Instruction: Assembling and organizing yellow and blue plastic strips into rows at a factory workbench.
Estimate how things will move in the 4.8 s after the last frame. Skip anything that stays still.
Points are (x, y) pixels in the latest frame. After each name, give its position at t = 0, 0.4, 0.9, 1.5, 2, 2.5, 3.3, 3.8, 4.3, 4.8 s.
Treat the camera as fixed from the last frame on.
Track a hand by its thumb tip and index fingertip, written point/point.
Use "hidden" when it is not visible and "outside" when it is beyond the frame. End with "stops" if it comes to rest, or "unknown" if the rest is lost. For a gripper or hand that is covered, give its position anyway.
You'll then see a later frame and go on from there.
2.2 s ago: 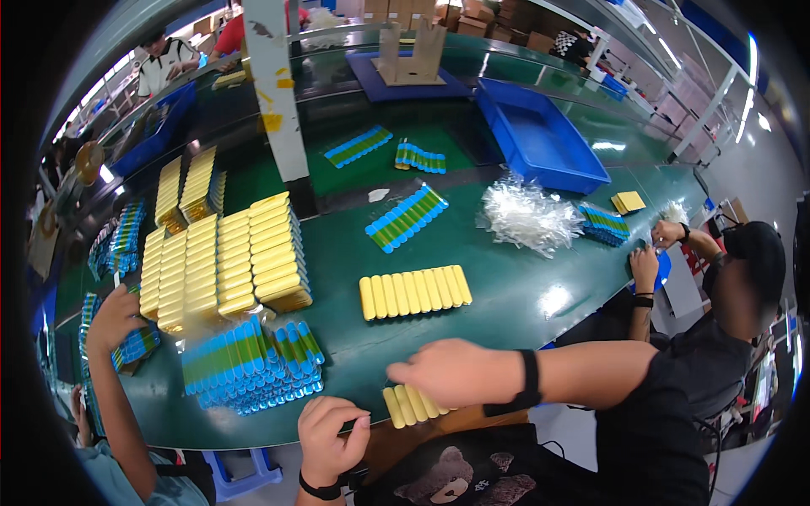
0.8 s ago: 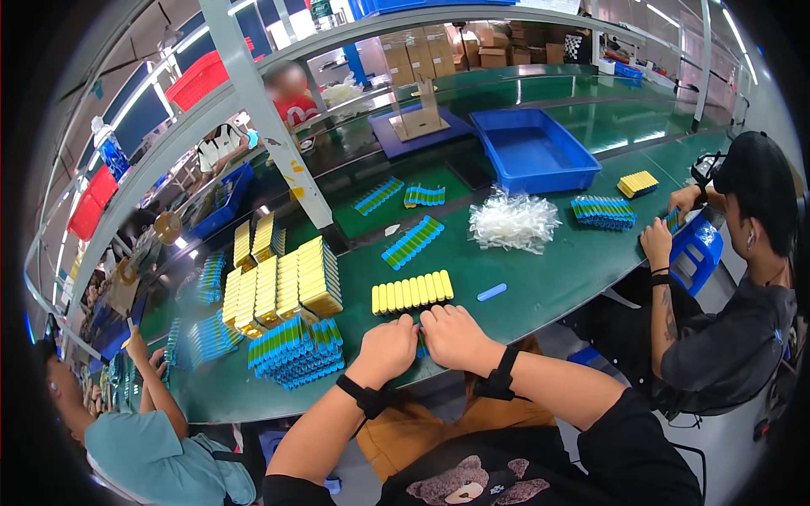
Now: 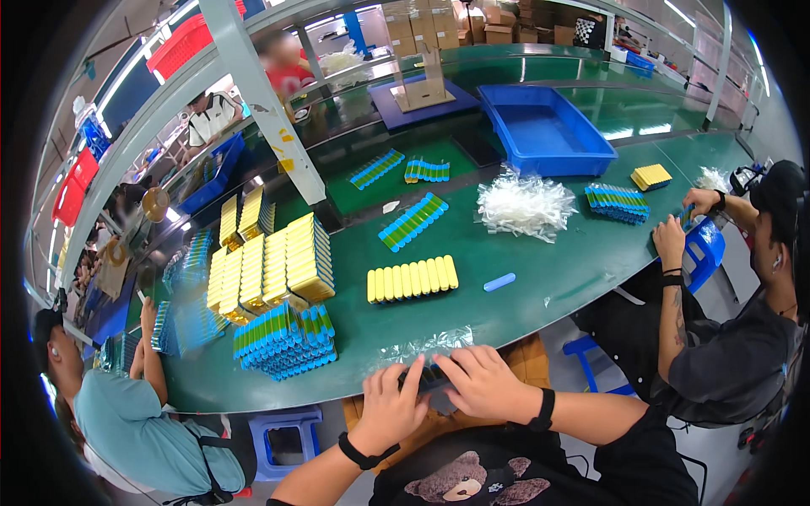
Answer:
yellow and blue strip row: (430, 374) (427, 363) (439, 423) (415, 276) (418, 278) (409, 280) stops
clear plastic film strip: (428, 345) (428, 345) (428, 345) (428, 345) (428, 345) (406, 357) (411, 354) (433, 348) stops
left hand: (423, 395)/(420, 363) (399, 397)/(397, 388) (383, 435)/(394, 436) (372, 272)/(369, 268) (400, 296)/(404, 255) (380, 369)/(381, 356) (381, 365)/(376, 360) (369, 369)/(362, 368) (369, 373)/(361, 372) (369, 375)/(361, 375)
right hand: (454, 387)/(443, 359) (481, 373)/(469, 361) (501, 416)/(492, 414) (451, 252)/(454, 252) (433, 294)/(433, 278) (404, 385)/(403, 375) (400, 370)/(398, 355) (401, 377)/(402, 371) stops

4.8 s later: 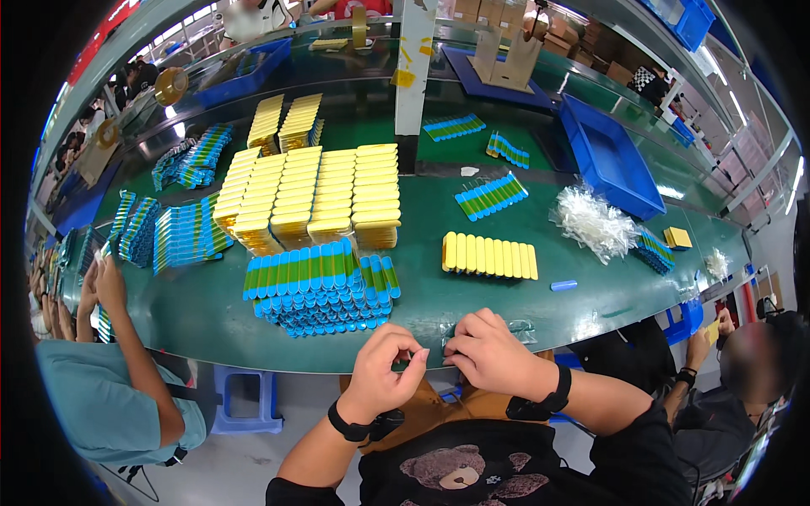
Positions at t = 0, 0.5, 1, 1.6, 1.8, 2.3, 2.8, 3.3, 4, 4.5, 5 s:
yellow and blue strip row: (491, 196) (491, 196) (491, 196) (491, 196) (505, 193) (472, 188) (489, 189) (466, 337) (481, 350) (475, 355) (455, 368)
small blue scraper stick: (563, 285) (563, 285) (563, 285) (563, 285) (563, 285) (563, 285) (563, 285) (563, 285) (559, 287) (534, 321) hidden
clear plastic film strip: (496, 333) (486, 330) (540, 263) (580, 205) hidden hidden hidden hidden hidden hidden hidden
left hand: (423, 353)/(416, 351) (422, 356)/(415, 354) (418, 354)/(411, 355) (530, 313)/(524, 296) (521, 223)/(507, 205) (482, 205)/(470, 200) (486, 161)/(501, 171) (440, 352)/(443, 332) (505, 373)/(503, 336) (429, 381)/(431, 347) (428, 372)/(440, 364)
right hand: (451, 362)/(454, 354) (453, 353)/(458, 328) (695, 234)/(691, 235) (574, 207)/(584, 205) (574, 192)/(575, 189) (569, 209)/(565, 211) (511, 244)/(539, 185) (529, 333)/(512, 324) (562, 294)/(560, 281) (540, 326)/(534, 315) (456, 350)/(446, 336)

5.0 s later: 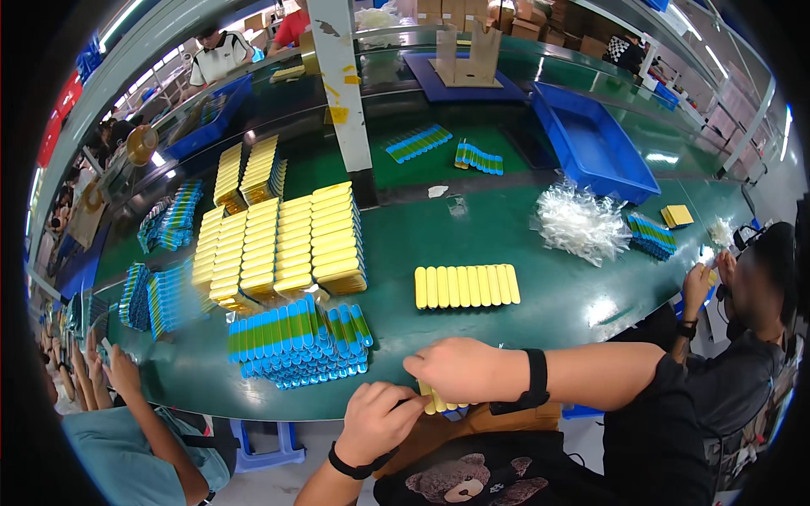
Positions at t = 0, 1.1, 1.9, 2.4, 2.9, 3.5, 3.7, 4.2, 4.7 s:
yellow and blue strip row: (445, 400) (449, 398) (471, 380) (447, 348) (452, 359) (465, 387) (485, 447) (457, 284) (459, 281)
left hand: (416, 408)/(426, 401) (422, 411)/(428, 405) (451, 416)/(449, 387) (450, 335)/(439, 333) (453, 358)/(443, 359) (419, 420)/(430, 417) (426, 464)/(435, 463) (419, 274)/(410, 266) (439, 310)/(443, 256)
right hand: (443, 382)/(431, 371) (460, 384)/(445, 372) (530, 347)/(526, 321) (462, 339)/(465, 331) (466, 360)/(472, 355) (526, 399)/(524, 392) (548, 442)/(547, 438) (503, 269)/(504, 265) (468, 358)/(470, 334)

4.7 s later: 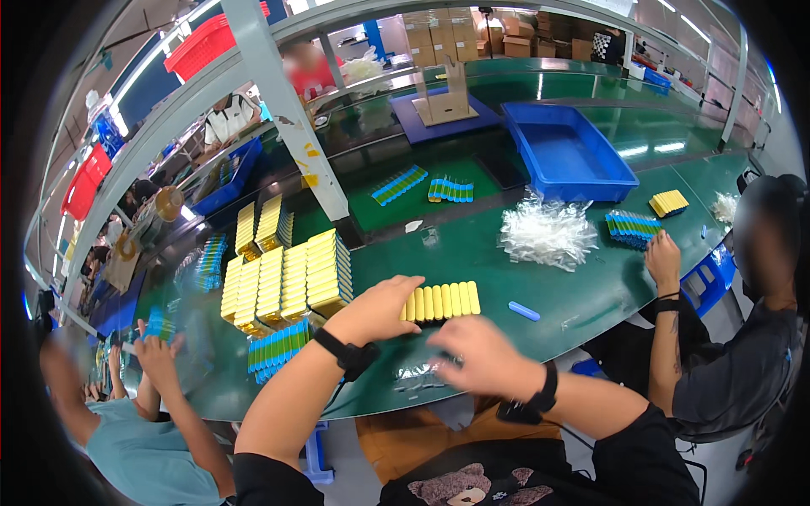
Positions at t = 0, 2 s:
clear plastic film strip: (428, 376) (540, 229)
left hand: (417, 326)/(418, 280) (432, 205)/(448, 192)
right hand: (436, 364)/(435, 343) (520, 235)/(529, 221)

